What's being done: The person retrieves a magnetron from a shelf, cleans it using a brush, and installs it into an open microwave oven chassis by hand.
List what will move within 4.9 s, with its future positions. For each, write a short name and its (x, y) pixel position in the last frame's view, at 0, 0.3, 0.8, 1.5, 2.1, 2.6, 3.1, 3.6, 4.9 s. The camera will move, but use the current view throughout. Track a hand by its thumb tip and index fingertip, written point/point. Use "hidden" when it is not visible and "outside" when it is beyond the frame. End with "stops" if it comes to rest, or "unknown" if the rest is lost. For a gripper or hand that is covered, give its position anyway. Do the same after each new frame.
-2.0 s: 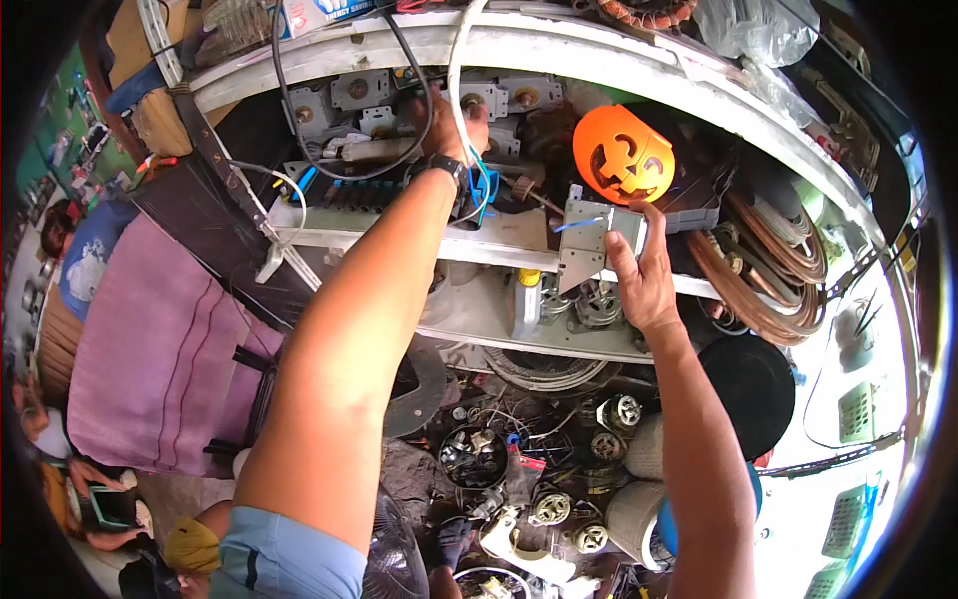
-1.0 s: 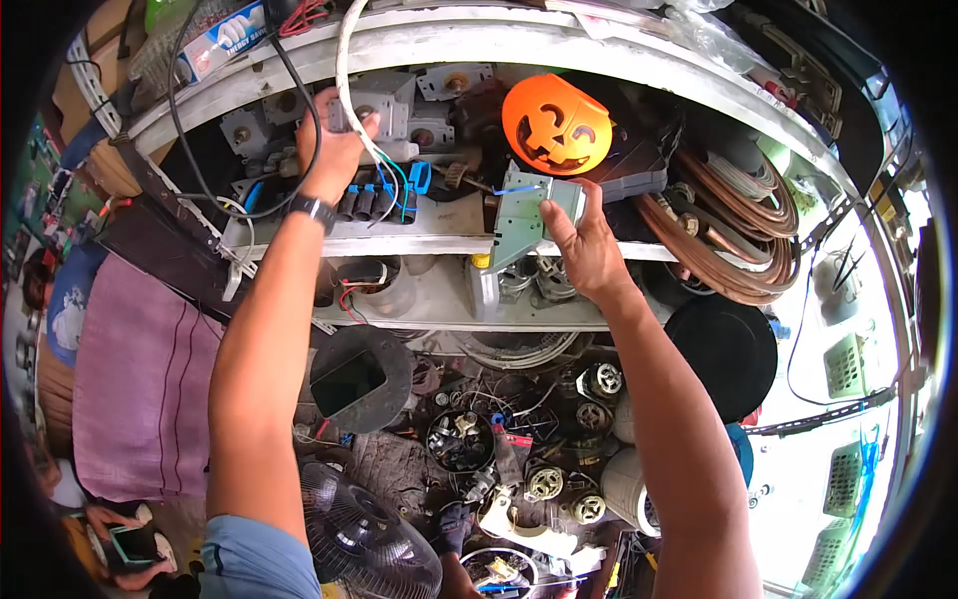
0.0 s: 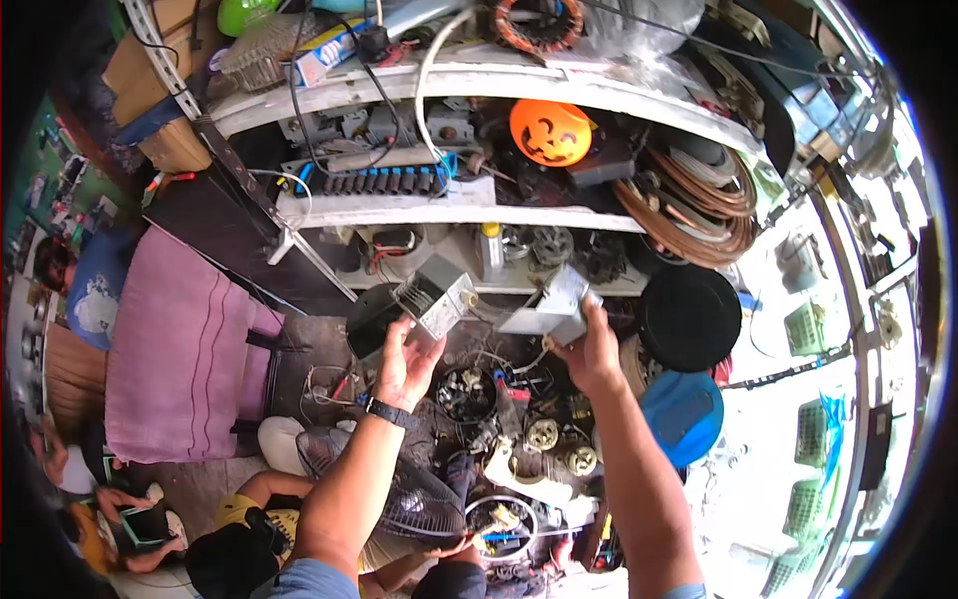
silver magnetron with metal bracket: (555, 305) (562, 460) (585, 591) outside outside (576, 584) (565, 583) hidden hidden
gray magnetron with red label: (434, 297) (479, 408) (463, 535) (505, 591) (483, 534) (466, 480) (480, 459) (444, 311) hidden
left hand: (402, 318)/(413, 316) (444, 427)/(461, 421) (492, 535)/(519, 524) (535, 568)/(563, 585) (516, 526)/(547, 530) (488, 492)/(515, 478) (464, 474)/(491, 472) (400, 323)/(414, 310) unknown
right hand: (589, 297)/(572, 294) (596, 452)/(565, 449) (619, 585)/(590, 572) outside/(619, 591) outside/(588, 586) (610, 583)/(585, 569) (598, 584)/(569, 569) (583, 582)/(560, 578) unknown

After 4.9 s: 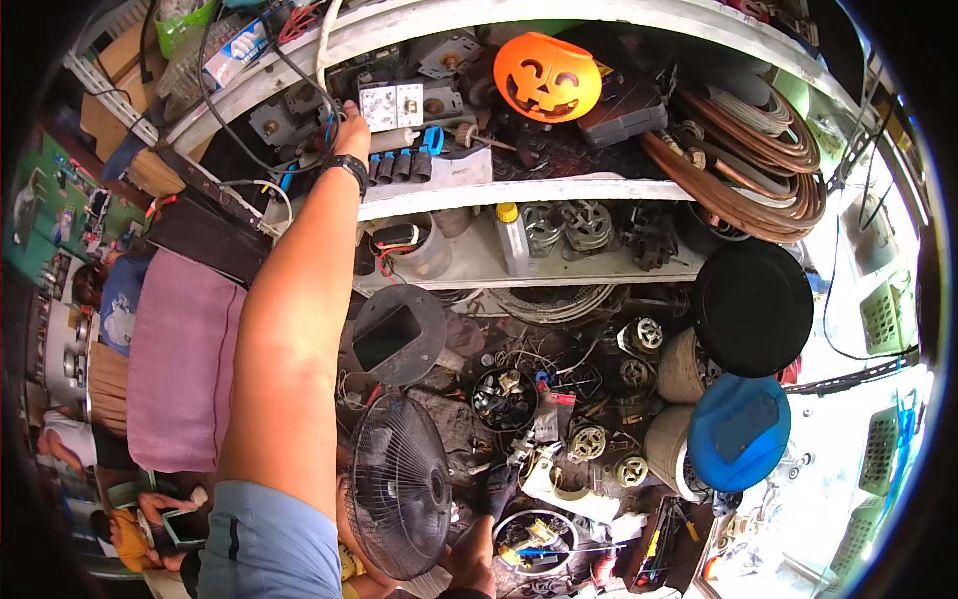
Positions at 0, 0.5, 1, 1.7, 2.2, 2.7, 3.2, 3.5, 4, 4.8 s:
gray magnetron with yellowish label: (446, 57) (439, 66) (429, 81) (595, 527) outside outside hidden hidden hidden hidden

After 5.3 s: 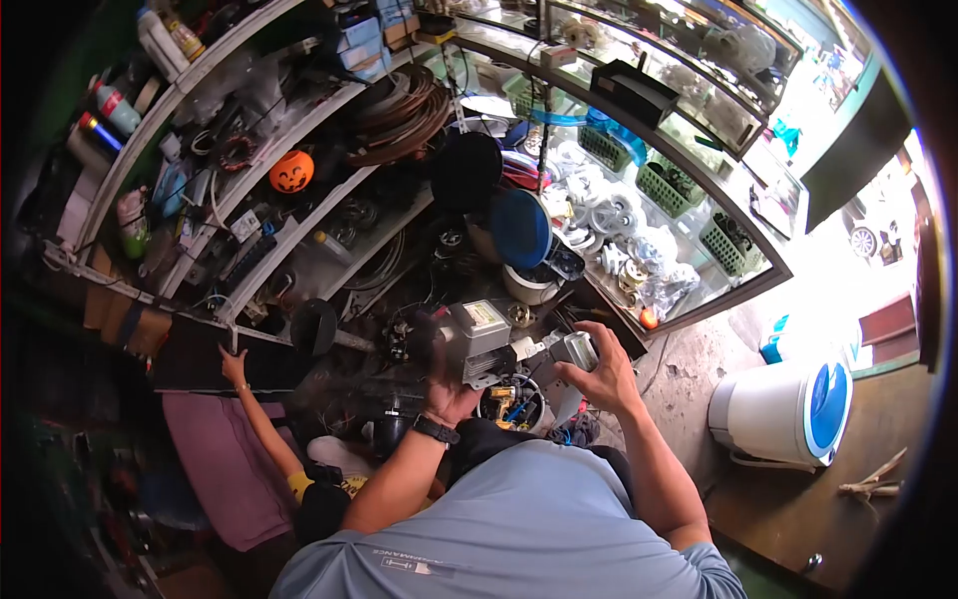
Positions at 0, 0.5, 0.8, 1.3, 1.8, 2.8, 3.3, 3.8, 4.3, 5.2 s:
silver magnetron with metal bracket: (564, 367) (609, 392) (647, 439) (694, 534) (730, 563) (720, 574) outside (622, 549) (616, 515) (614, 527)
gray magnetron with yellowish label: (476, 340) (512, 316) (578, 325) (731, 441) (769, 476) (776, 512) (719, 580) (687, 565) (688, 557) (672, 586)
left hand: (435, 342)/(469, 322) (472, 311)/(507, 302) (545, 309)/(571, 313) (737, 421)/(734, 427) (778, 456)/(770, 467) (792, 496)/(780, 505) (733, 572)/(723, 575) (698, 557)/(692, 561) (699, 550)/(692, 555) (678, 579)/(676, 583)
right hand: (561, 369)/(581, 325) (614, 386)/(636, 361) (661, 433)/(676, 422) (705, 539)/(704, 540) (740, 576)/(736, 566) (724, 589)/(723, 577) outside (627, 559)/(617, 556) (617, 522)/(611, 524) (645, 596)/(643, 594)

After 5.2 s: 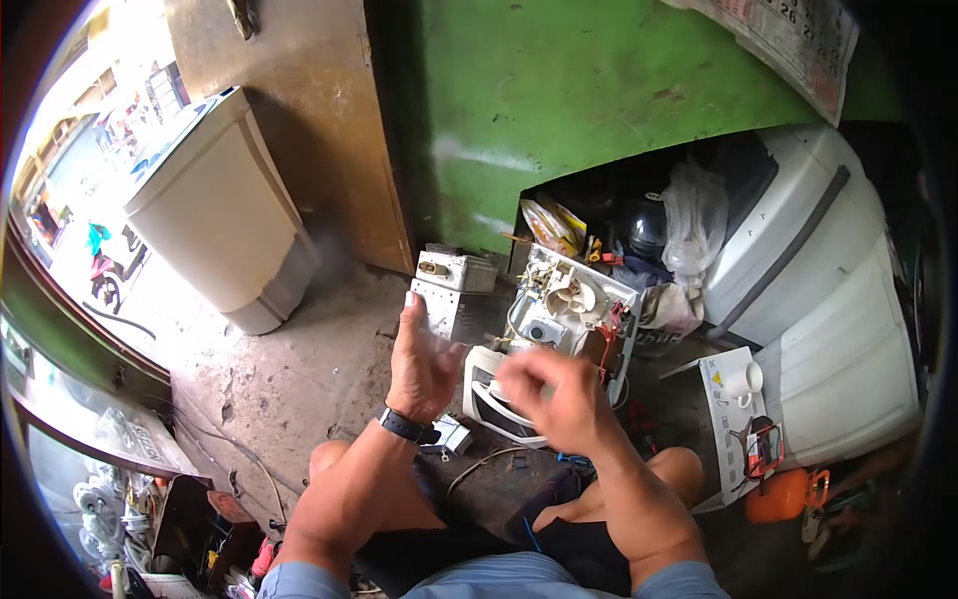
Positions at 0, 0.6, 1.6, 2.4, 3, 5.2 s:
gray magnetron with yellowish label: (451, 295) (483, 299) (439, 298) (486, 344) (565, 355) hidden
left hand: (411, 296)/(442, 282) (447, 301)/(445, 284) (452, 339)/(386, 272) (492, 391)/(450, 302) (375, 410)/(359, 345) unknown
right hand: (498, 385)/(501, 387) (505, 316)/(500, 312) (465, 479)/(469, 475) (537, 345)/(543, 313) (600, 348)/(580, 336) unknown

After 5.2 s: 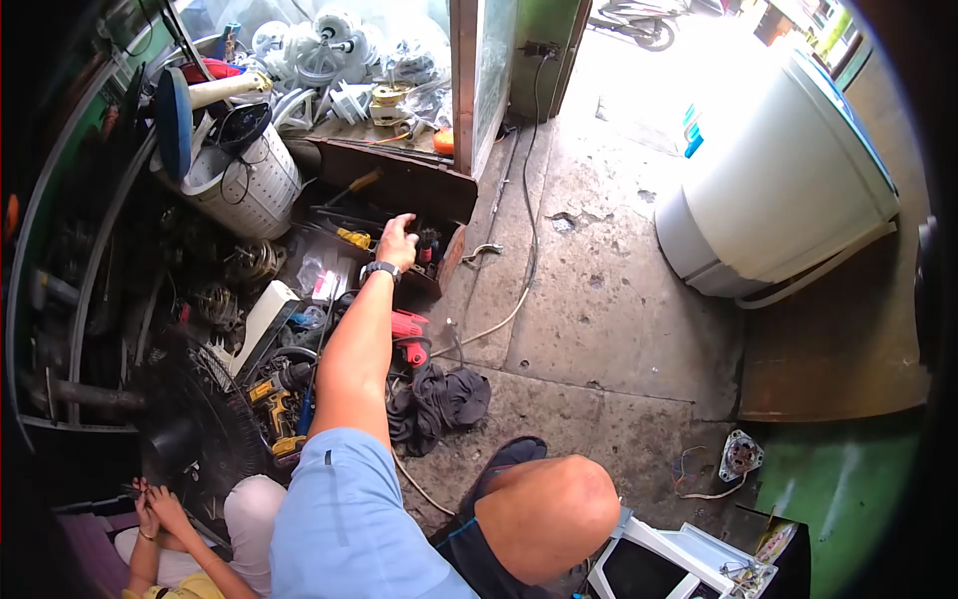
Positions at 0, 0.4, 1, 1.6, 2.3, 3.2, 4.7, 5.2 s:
gray magnetron with yellowish label: hidden hidden (795, 568) (783, 576) (809, 522) (783, 478) (779, 510) (764, 522)
red and black brush: hidden (416, 207) (721, 541) (754, 536) (787, 529) (811, 519) (801, 545) (801, 560)

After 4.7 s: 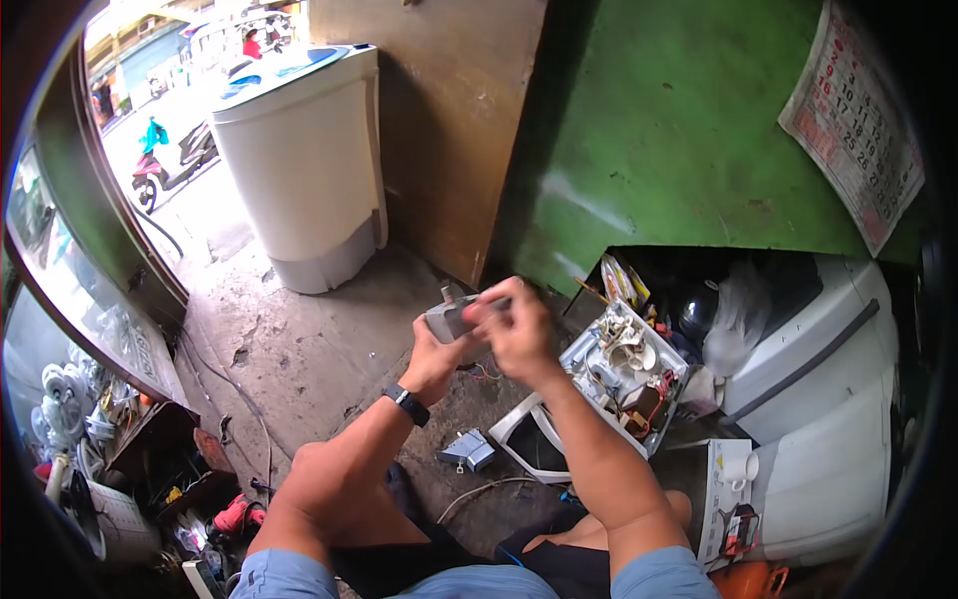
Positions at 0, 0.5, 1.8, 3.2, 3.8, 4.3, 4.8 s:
gray magnetron with yellowish label: (454, 320) (473, 335) (483, 339) (528, 348) (501, 316) (486, 303) (470, 309)
red and black brush: (479, 311) (517, 307) (540, 306) (622, 286) (599, 282) (563, 308) (561, 272)
left hand: (480, 331)/(445, 312) (487, 345)/(453, 326) (486, 344)/(483, 327) (533, 356)/(522, 330) (490, 311)/(507, 304) (454, 288)/(494, 283) (430, 286)/(482, 289)
right hand: (497, 290)/(504, 291) (526, 297)/(533, 301) (554, 288)/(560, 291) (611, 275)/(618, 281) (588, 284)/(597, 286) (578, 294)/(582, 297) (561, 259)/(575, 256)

